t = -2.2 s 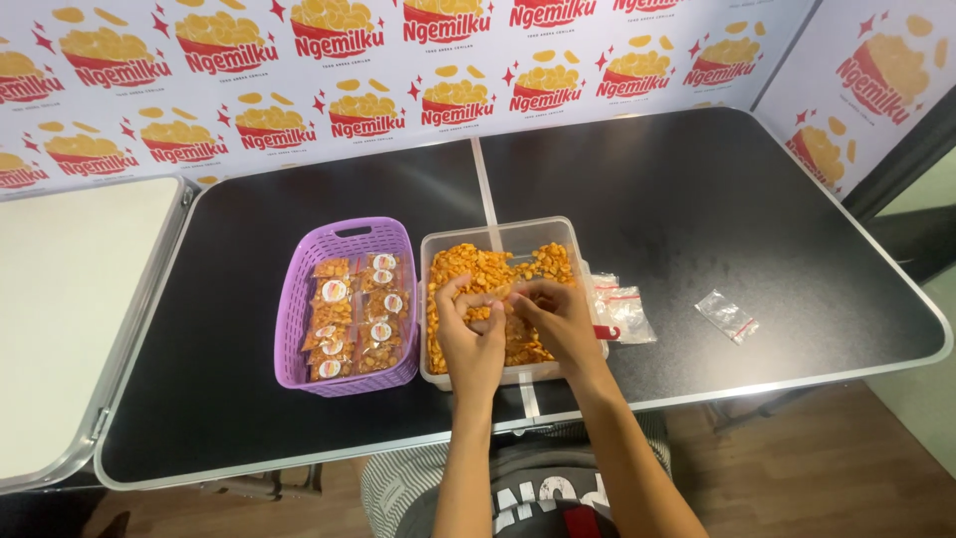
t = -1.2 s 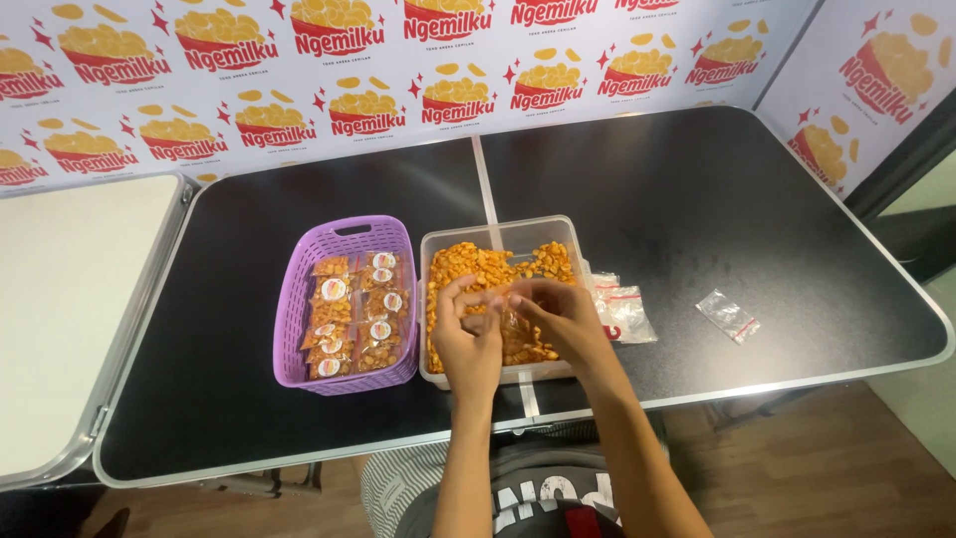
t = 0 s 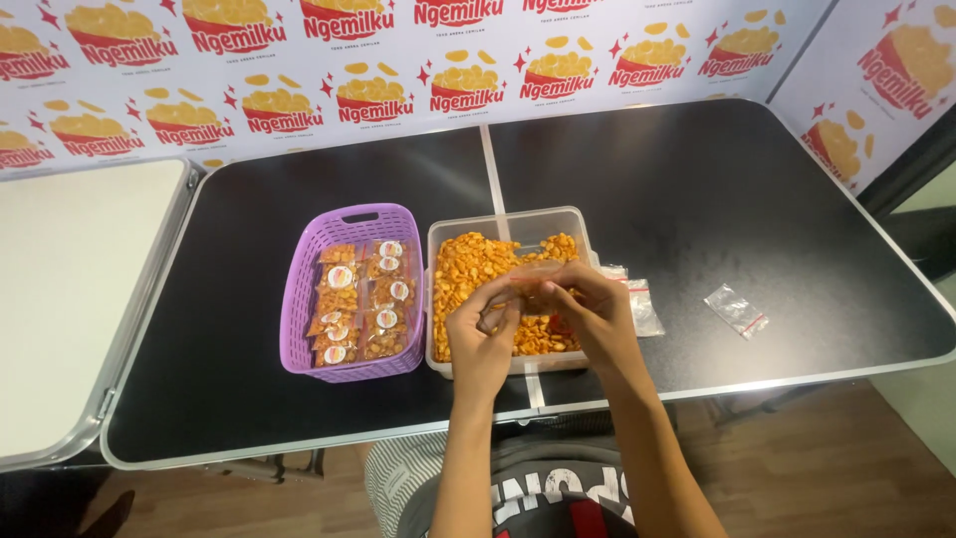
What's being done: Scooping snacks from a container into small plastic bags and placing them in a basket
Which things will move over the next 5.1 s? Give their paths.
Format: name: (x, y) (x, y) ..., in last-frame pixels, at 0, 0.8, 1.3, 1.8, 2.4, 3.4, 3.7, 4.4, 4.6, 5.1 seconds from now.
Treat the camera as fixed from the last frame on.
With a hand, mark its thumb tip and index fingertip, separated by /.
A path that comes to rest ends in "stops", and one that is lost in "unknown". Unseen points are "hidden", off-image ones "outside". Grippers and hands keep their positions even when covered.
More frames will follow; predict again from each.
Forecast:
small clear zip bag: (529, 288) (529, 309) (528, 317) (536, 302) (416, 248) (392, 249) stops
small clear zip bag: (735, 311) (735, 311) (735, 311) (735, 311) (735, 311) (735, 311) (735, 311) (719, 302) (722, 303) (642, 265)
left hand: (523, 299)/(520, 273) (513, 302)/(526, 295) (508, 296)/(520, 304) (524, 292)/(521, 280) (417, 260)/(401, 242) (383, 251)/(401, 232) (439, 254)/(455, 230) (472, 295)/(484, 273) (490, 297)/(501, 275) (612, 312)/(612, 282)
right hand: (530, 287)/(529, 291) (523, 305)/(521, 298) (535, 311)/(529, 307) (562, 285)/(554, 291) (683, 244)/(652, 292) (651, 299)/(646, 275) (632, 343)/(630, 303) (699, 308)/(722, 279) (718, 301)/(715, 296) (697, 258)/(698, 248)

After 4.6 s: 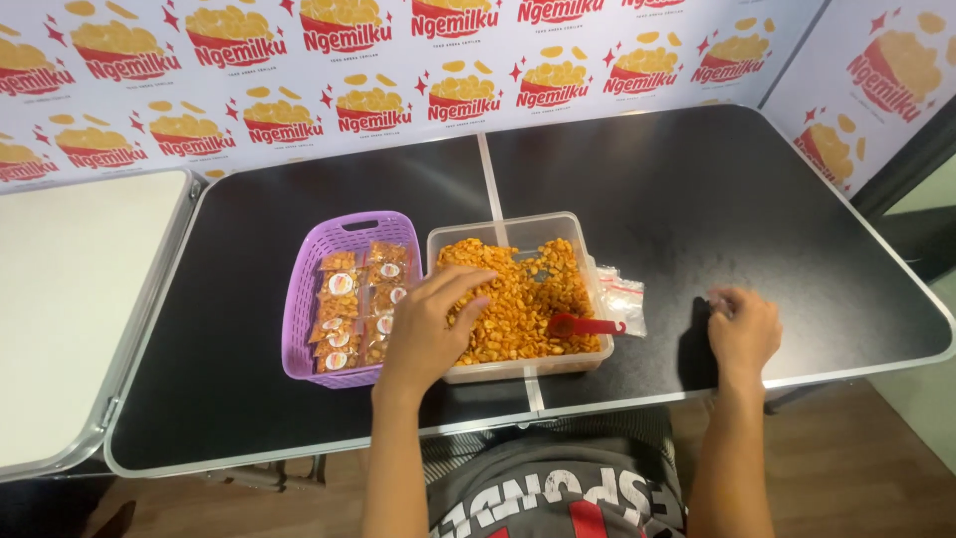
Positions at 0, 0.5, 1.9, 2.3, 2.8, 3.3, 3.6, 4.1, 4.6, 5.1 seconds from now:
small clear zip bag: (719, 303) (634, 263) (503, 294) (481, 291) (479, 289) (484, 304) (489, 304) (492, 327) (500, 319) (469, 318)
left hand: (488, 299)/(499, 278) (608, 312)/(608, 283) (525, 313)/(515, 294) (538, 320)/(525, 309) (536, 319)/(510, 289) (542, 323)/(514, 294) (541, 335)/(526, 300) (543, 365)/(535, 317) (537, 350)/(523, 304) (518, 335)/(505, 308)
right hand: (716, 302)/(713, 298) (692, 258)/(692, 248) (526, 320)/(536, 311) (538, 321)/(526, 290) (525, 320)/(519, 284) (536, 322)/(537, 317) (527, 338)/(526, 327) (529, 352)/(527, 357) (533, 347)/(521, 324) (554, 328)/(553, 310)

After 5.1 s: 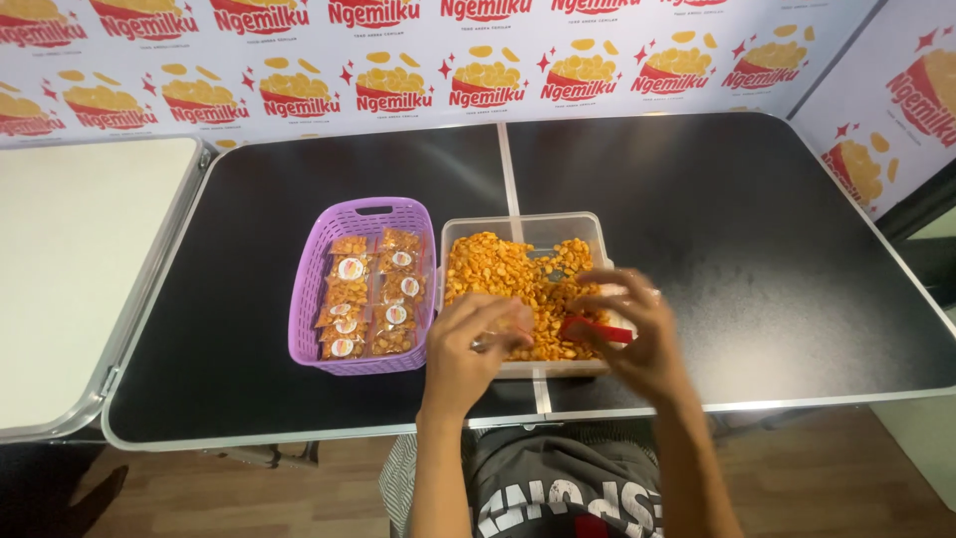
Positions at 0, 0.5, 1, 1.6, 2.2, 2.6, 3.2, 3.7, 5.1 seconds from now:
small clear zip bag: (508, 326) (480, 308) (483, 308) (477, 308) (477, 307) (476, 309) (504, 314) stops
red plastic measuring spoon: (597, 330) (602, 323) (555, 306) (558, 330) (524, 335) (546, 309) (562, 299) (555, 302) (562, 295)
left hand: (533, 336)/(521, 308) (502, 326)/(483, 288) (505, 327)/(486, 286) (499, 326)/(480, 285) (500, 325)/(481, 286) (500, 326)/(477, 287) (525, 332)/(505, 289) (530, 338)/(513, 288) (533, 330)/(506, 269)
right hand: (570, 331)/(570, 313) (611, 324)/(615, 304) (554, 336)/(554, 320) (577, 319)/(573, 316) (529, 340)/(522, 335) (558, 323)/(548, 310) (583, 301)/(571, 297) (570, 304)/(557, 298) (557, 296)/(549, 288)

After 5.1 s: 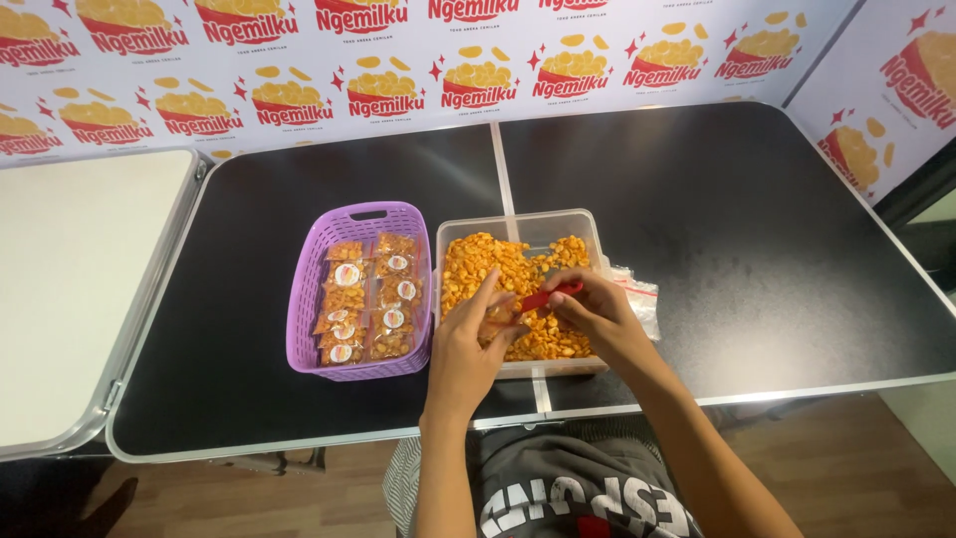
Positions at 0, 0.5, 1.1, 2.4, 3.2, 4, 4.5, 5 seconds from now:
small clear zip bag: (500, 314) (500, 316) (501, 320) (474, 321) (465, 318) (470, 318) (498, 320) (503, 325)
red plastic measuring spoon: (544, 296) (542, 302) (539, 306) (559, 246) (522, 299) (531, 301) (547, 272) (540, 281)
left hand: (525, 329)/(497, 269) (533, 334)/(515, 288) (533, 337)/(513, 287) (514, 323)/(487, 287) (505, 323)/(469, 289) (507, 325)/(472, 288) (529, 330)/(496, 290) (529, 339)/(506, 290)
right hand: (549, 295)/(540, 287) (549, 304)/(540, 292) (533, 313)/(519, 297) (571, 240)/(562, 229) (526, 294)/(517, 298) (540, 282)/(531, 289) (559, 251)/(551, 256) (548, 262)/(536, 266)

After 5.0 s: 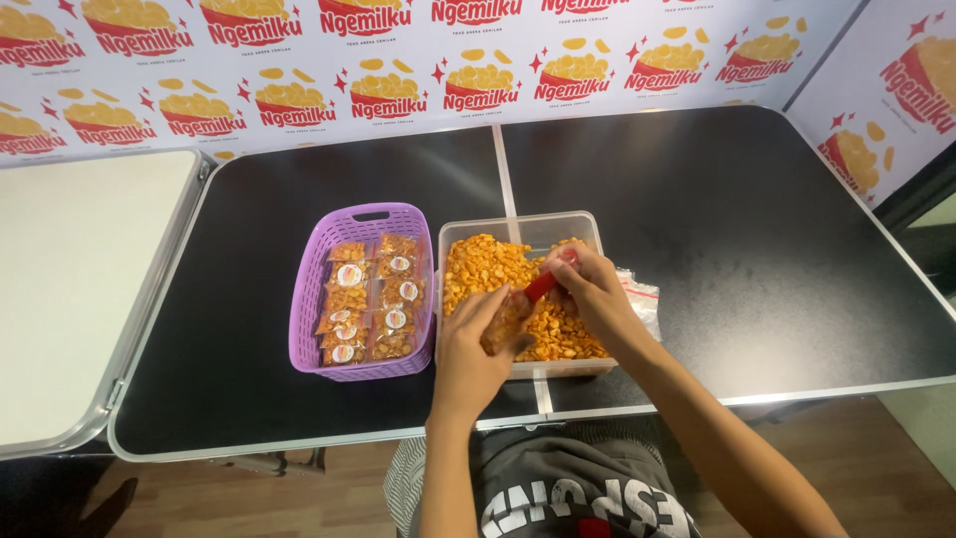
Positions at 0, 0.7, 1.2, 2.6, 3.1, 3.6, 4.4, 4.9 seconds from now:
left hand: (531, 339)/(508, 290) (506, 310)/(505, 284) (504, 308)/(516, 284) (532, 327)/(521, 283) (534, 328)/(525, 278) (522, 325)/(500, 275) (540, 329)/(520, 274) (535, 321)/(527, 285)
right hand: (550, 262)/(538, 267) (536, 277)/(528, 288) (548, 256)/(538, 266) (544, 261)/(532, 270) (543, 261)/(533, 272) (545, 257)/(532, 267) (546, 260)/(530, 270) (553, 260)/(537, 269)

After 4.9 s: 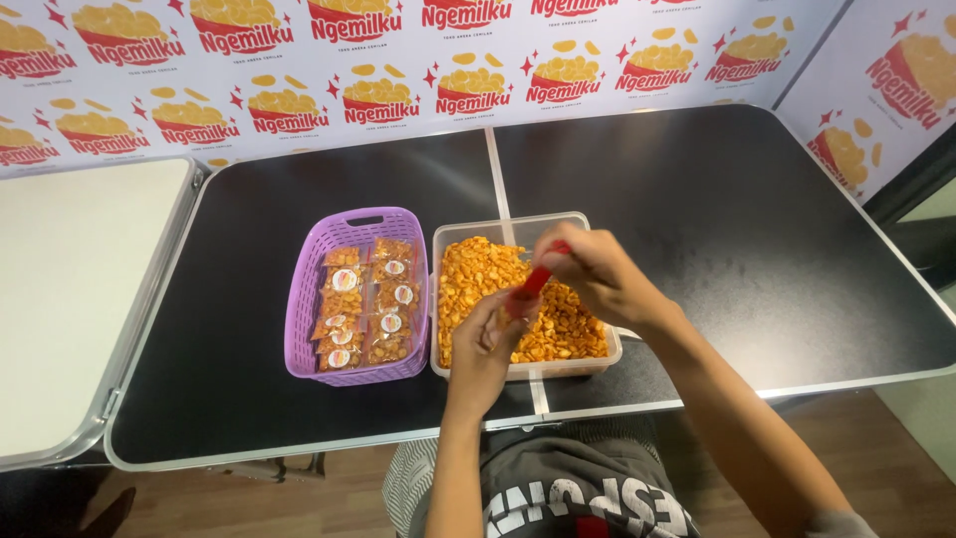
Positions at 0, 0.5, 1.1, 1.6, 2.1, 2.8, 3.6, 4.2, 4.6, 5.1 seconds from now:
small clear zip bag: (511, 318) (513, 323) (483, 303) (473, 304) (472, 312) (467, 316) (470, 312) (487, 311) (511, 319) (516, 306)
red plastic measuring spoon: (538, 276) (532, 284) (557, 246) (520, 301) (529, 284) (540, 271) (576, 257) (586, 319) (579, 322) hidden
left hand: (530, 321)/(522, 286) (534, 332)/(520, 288) (495, 313)/(487, 286) (477, 296)/(478, 281) (505, 303)/(488, 306) (498, 308)/(477, 291) (502, 307)/(475, 283) (511, 304)/(491, 278) (549, 324)/(532, 293) (535, 316)/(515, 289)
right hand: (545, 260)/(530, 270) (539, 266)/(528, 276) (575, 222)/(559, 228) (516, 285)/(520, 288) (534, 265)/(531, 268) (552, 245)/(544, 252) (590, 244)/(582, 239) (616, 304)/(624, 295) (551, 336)/(568, 301) (524, 321)/(521, 306)

